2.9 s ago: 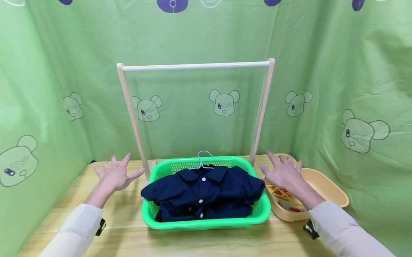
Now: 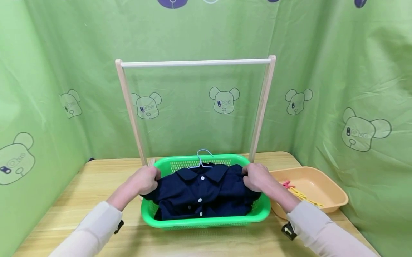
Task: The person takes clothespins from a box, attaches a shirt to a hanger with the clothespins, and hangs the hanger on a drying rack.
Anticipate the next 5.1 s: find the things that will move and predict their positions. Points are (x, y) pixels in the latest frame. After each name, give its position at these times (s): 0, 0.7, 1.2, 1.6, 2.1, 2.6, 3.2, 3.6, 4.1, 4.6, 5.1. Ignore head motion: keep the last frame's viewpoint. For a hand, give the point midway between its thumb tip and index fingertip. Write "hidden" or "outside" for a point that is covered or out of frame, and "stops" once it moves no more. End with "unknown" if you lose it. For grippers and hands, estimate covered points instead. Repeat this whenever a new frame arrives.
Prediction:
navy shirt on a light blue hanger: (202, 191) (202, 189) (202, 186) (202, 185) (202, 183) stops
left hand: (168, 181) (168, 176) (166, 172) (166, 169) (163, 167) (162, 165) (166, 163) (167, 160) (169, 163) (167, 165) (167, 166)
right hand: (253, 176) (255, 172) (254, 167) (257, 165) (255, 162) (256, 160) stops

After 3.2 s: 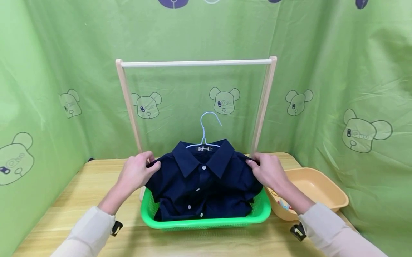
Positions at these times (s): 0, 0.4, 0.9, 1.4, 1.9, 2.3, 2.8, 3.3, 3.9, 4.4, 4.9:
right hand: (258, 162) (258, 161) (260, 160) (260, 159) (260, 160) (259, 160) (258, 160) (259, 158) (261, 157) (266, 152) (276, 153)

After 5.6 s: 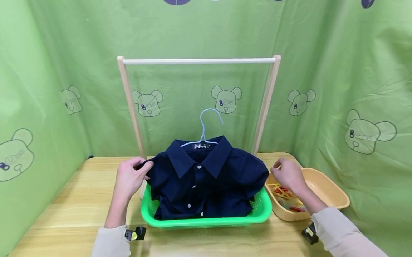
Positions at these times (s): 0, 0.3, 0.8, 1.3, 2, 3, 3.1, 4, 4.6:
yellow clothespin: hidden hidden hidden hidden hidden hidden hidden (273, 155) (263, 144)
right hand: (282, 168) (283, 176) (285, 185) unknown

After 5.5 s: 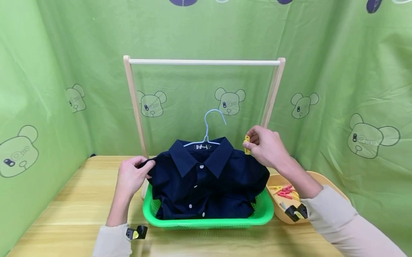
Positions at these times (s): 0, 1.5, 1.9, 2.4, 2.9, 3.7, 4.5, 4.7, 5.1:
yellow clothespin: (247, 145) (210, 144) (201, 142) (190, 141) (176, 141) (162, 141) (159, 144) (159, 147) (160, 150)
right hand: (255, 140) (217, 139) (208, 137) (197, 136) (183, 136) (171, 140) (169, 142) (169, 144) (169, 146)

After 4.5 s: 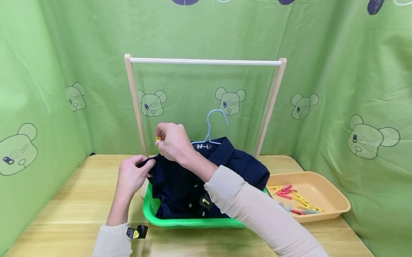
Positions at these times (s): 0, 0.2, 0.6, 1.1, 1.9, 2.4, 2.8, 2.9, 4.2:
right hand: (169, 141) (169, 143) (169, 145) (167, 147) (166, 147) (165, 146) (169, 142) (170, 142) (189, 144)

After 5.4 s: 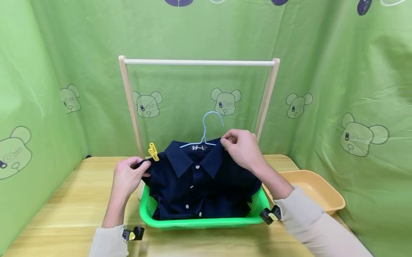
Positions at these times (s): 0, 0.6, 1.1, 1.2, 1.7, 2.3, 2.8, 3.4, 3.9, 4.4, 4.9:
right hand: (231, 140) (245, 140) (259, 143) (261, 144) (269, 154) (275, 170) (281, 185) (285, 193) (287, 198) (289, 201) (288, 205)

